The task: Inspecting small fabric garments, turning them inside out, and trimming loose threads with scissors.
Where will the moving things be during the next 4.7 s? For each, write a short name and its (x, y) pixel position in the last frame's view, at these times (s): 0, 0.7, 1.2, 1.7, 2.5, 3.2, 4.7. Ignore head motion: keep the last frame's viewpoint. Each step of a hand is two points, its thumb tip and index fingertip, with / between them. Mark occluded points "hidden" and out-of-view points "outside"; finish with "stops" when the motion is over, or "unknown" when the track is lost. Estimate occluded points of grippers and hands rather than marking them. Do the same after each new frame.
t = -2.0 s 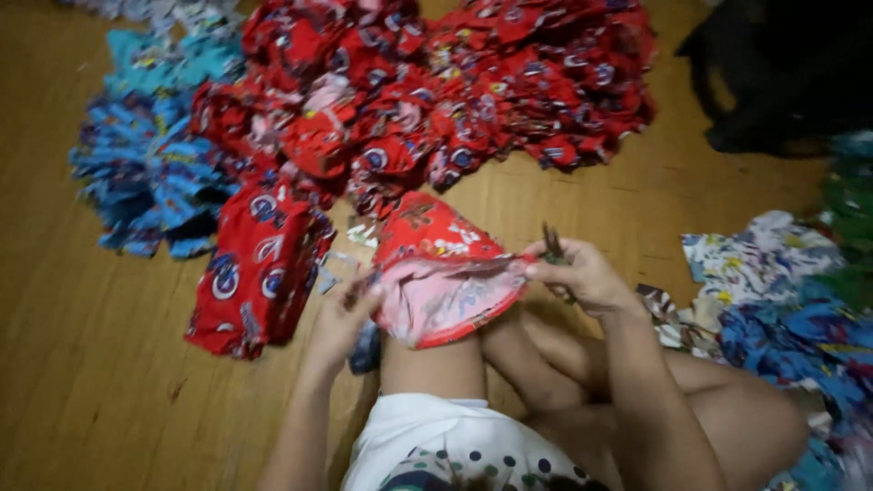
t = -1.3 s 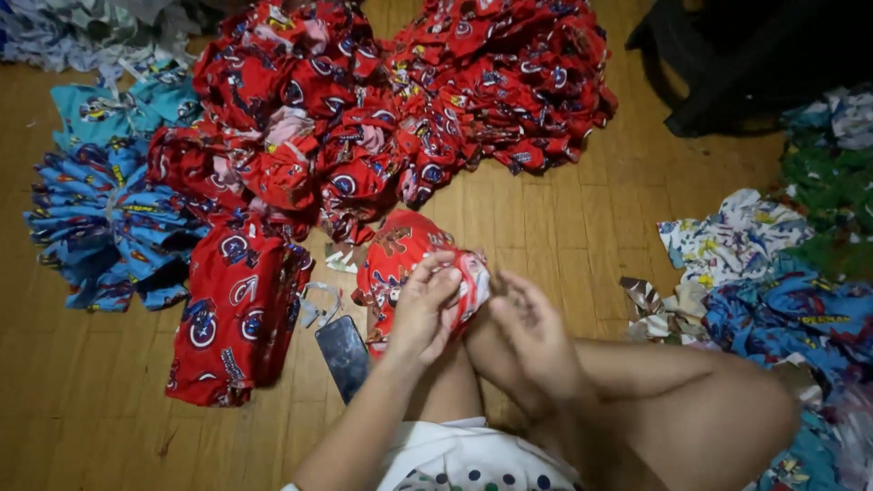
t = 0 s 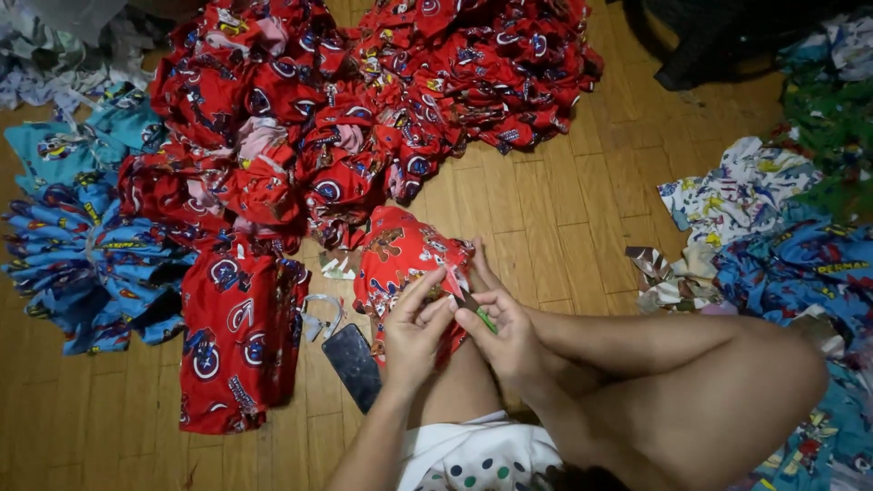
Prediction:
red cartoon-print shirt: (406, 273) (408, 268) (408, 270) (409, 267) (409, 267) (411, 267) (409, 293)
green thread snips: (477, 312) (475, 305) (475, 308) (484, 316) (481, 315) (483, 307) (510, 242)
left hand: (455, 306)/(439, 271) (456, 295)/(446, 271) (456, 302)/(439, 270) (459, 301)/(444, 268) (450, 296)/(439, 274) (466, 305)/(437, 265) (350, 338)/(342, 331)
right hand: (454, 312)/(463, 300) (466, 312)/(468, 310) (468, 317)/(469, 308) (459, 321)/(466, 303) (467, 323)/(471, 312) (473, 313)/(475, 307) (473, 255)/(490, 241)

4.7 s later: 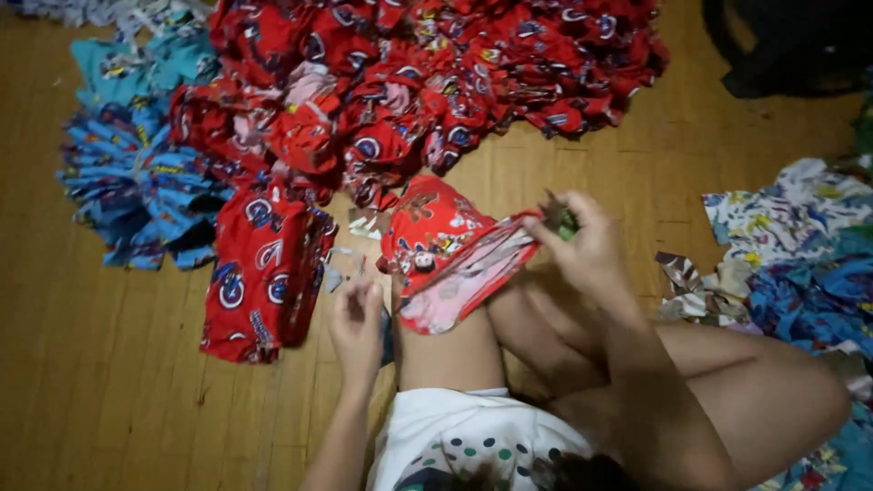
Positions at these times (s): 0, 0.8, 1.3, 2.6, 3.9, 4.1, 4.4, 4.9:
green thread snips: (559, 218) (494, 317) (474, 322) (479, 319) (480, 318) (485, 317) (483, 319) (509, 285)
left hand: (381, 290)/(374, 282) (406, 311)/(407, 299) (417, 317)/(413, 304) (419, 313)/(424, 304) (431, 316)/(429, 299) (432, 317)/(431, 298) (438, 321)/(438, 301) (378, 308)/(383, 292)
right hand: (518, 227)/(538, 215) (474, 330)/(471, 305) (457, 340)/(459, 318) (461, 339)/(460, 317) (462, 330)/(467, 313) (466, 326)/(466, 313) (465, 328)/(465, 316) (527, 279)/(528, 258)

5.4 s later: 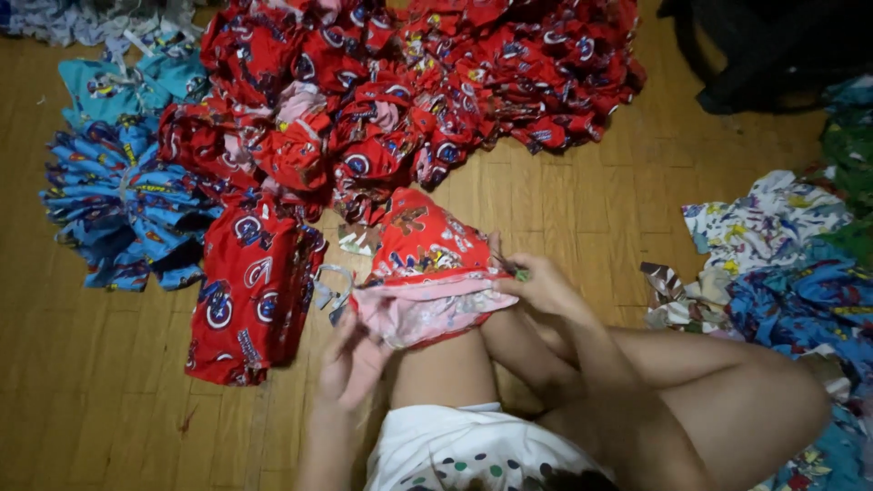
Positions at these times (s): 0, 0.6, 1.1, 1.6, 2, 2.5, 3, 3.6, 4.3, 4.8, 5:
red cartoon-print shirt: (430, 269) (582, 195) (658, 162) (591, 241) (585, 243) (620, 231) stops
red cartoon-print shorts: hidden hidden hidden hidden hidden hidden outside (561, 143) (640, 139) (630, 181) (647, 219)
green thread snips: (516, 271) (758, 235) outside (681, 277) (684, 253) (688, 226) (699, 225) (768, 162) outside (849, 174) (837, 181)
left hand: (355, 314)/(367, 294) (425, 147)/(435, 125) (577, 90)/(580, 85) (516, 201)/(510, 203) (519, 199)/(519, 198) (511, 123)/(506, 128) outside (720, 50)/outside (533, 113)/(549, 70) (626, 183)/(621, 159) (666, 165)/(659, 163)
right hand: (502, 283)/(504, 263) (747, 242)/(744, 237) (846, 199)/(831, 204) (675, 277)/(672, 295) (657, 238)/(661, 229) (682, 235)/(687, 215) (695, 233)/(701, 220) (720, 163)/(711, 142) (868, 169)/(860, 135) (734, 225)/(702, 205) (800, 193)/(804, 170)

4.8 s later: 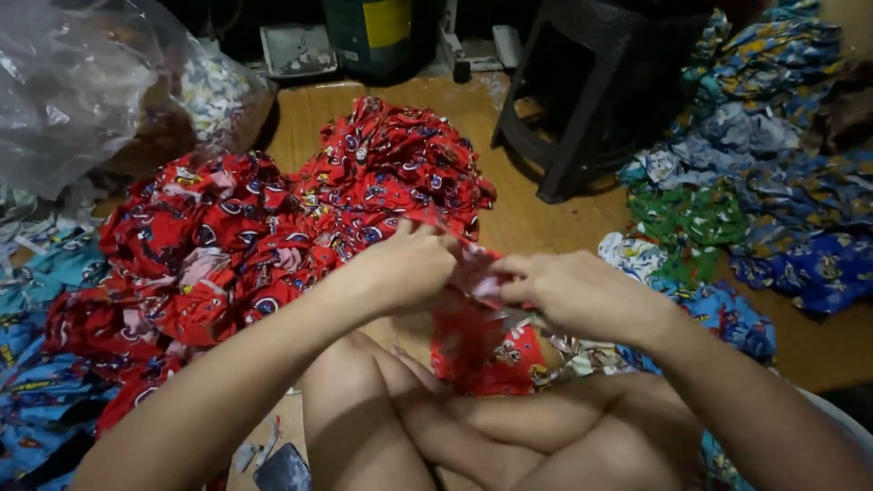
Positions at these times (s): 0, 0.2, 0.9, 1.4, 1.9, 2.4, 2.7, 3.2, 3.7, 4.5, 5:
red cartoon-print shirt: (505, 357) (505, 357) (505, 357) (505, 357) (505, 357) (505, 357) (505, 357) (505, 357) (497, 328) (483, 284) (475, 302)
red cartoon-print shorts: (467, 293) (477, 324) (474, 247) (448, 279) (330, 429) (396, 406) (388, 406) (492, 307) (496, 300) (485, 289) (496, 301)
green thread snips: (584, 259) (576, 267) (587, 252) (548, 212) outside (466, 388) hidden hidden hidden hidden hidden
left hand: (452, 300)/(448, 281) (446, 291)/(449, 287) (393, 224)/(395, 215) (386, 218)/(387, 200) (212, 462)/(216, 453) (368, 348)/(360, 331) (368, 425)/(339, 391) (459, 298)/(456, 274) (458, 352)/(453, 356) (434, 287)/(420, 277) (442, 292)/(436, 290)
right hand: (536, 312)/(511, 303) (560, 281)/(554, 264) (552, 241)/(555, 211) (516, 220)/(524, 203) outside (453, 400)/(454, 379) (409, 375)/(402, 364) (516, 306)/(528, 309) (550, 354)/(556, 359) (549, 299)/(554, 303) (532, 290)/(529, 292)

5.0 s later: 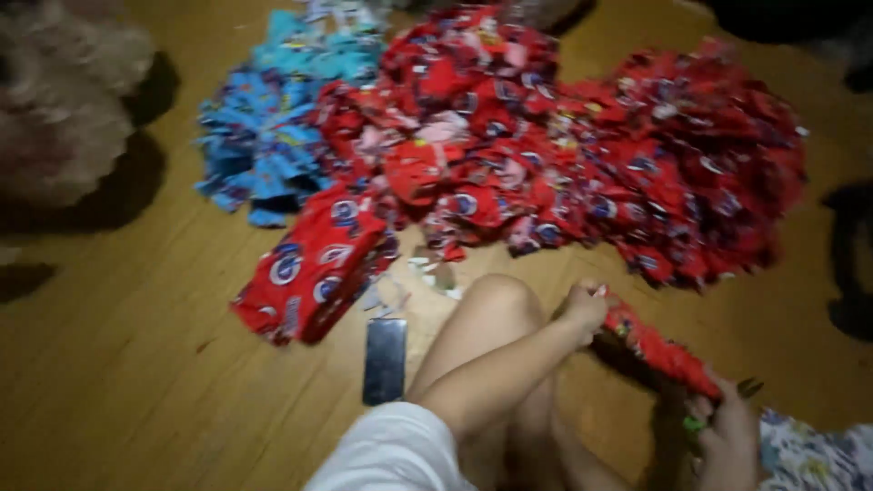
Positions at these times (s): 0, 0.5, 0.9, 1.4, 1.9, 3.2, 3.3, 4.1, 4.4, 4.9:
red cartoon-print shirt: (655, 349) (281, 217) (287, 285) (289, 278) (297, 282) (307, 290) stops
red cartoon-print shorts: (655, 346) (308, 206) hidden hidden hidden hidden hidden hidden hidden hidden
green thread snips: hidden hidden hidden hidden hidden (772, 419) (774, 419) (766, 435) (774, 437) (726, 436)
red shield-print garment: hidden hidden hidden hidden hidden hidden hidden (685, 333) (563, 373) (526, 360)
left hand: (610, 303)/(605, 297) (250, 258)/(221, 253) (293, 361)/(263, 359) (285, 342)/(281, 336) (298, 351)/(288, 350) (366, 351)/(361, 342) (389, 336)/(384, 325) (652, 219)/(679, 200) (488, 310)/(490, 291) (502, 392)/(511, 386)
right hand: (712, 370)/(705, 368) (369, 192)/(384, 189) (463, 229)/(443, 233) (731, 359)/(729, 359) (755, 389)/(753, 384) (747, 409)/(746, 411) (750, 412)/(747, 413) (743, 422)/(740, 421) (744, 423)/(754, 418) (540, 402)/(522, 376)

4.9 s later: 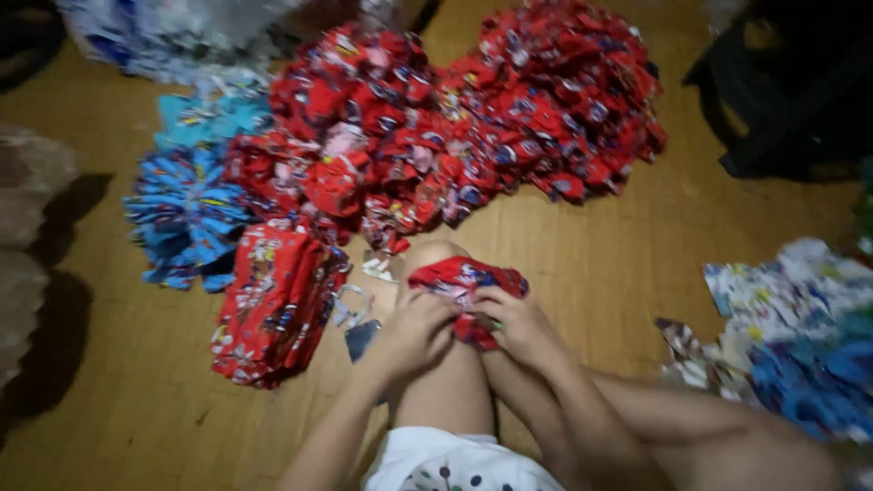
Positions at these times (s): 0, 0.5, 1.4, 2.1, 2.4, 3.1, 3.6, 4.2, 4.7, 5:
green thread snips: (656, 314) (586, 317) (607, 353) (666, 326) (661, 324) (652, 327) (653, 317) (682, 311) (683, 297) (673, 301)
red shield-print garment: (468, 293) (539, 346) (588, 365) (583, 342) (571, 344) (583, 334) (592, 309) (606, 306) (605, 260) (609, 265)
left hand: (449, 322)/(455, 315) (486, 358)/(490, 342) (554, 337)/(571, 337) (576, 303)/(578, 304) (556, 313)/(551, 314) (620, 318)/(623, 317) (605, 292)/(615, 275) (622, 297)/(618, 307) (621, 241)/(614, 231) (625, 252)/(619, 240)
right hand: (493, 329)/(471, 310) (568, 322)/(560, 314) (589, 369)/(578, 353) (648, 325)/(643, 327) (645, 317)/(646, 320) (631, 335)/(628, 310) (613, 317)/(641, 289) (654, 300)/(652, 299) (660, 295)/(689, 278) (655, 294)/(674, 282)

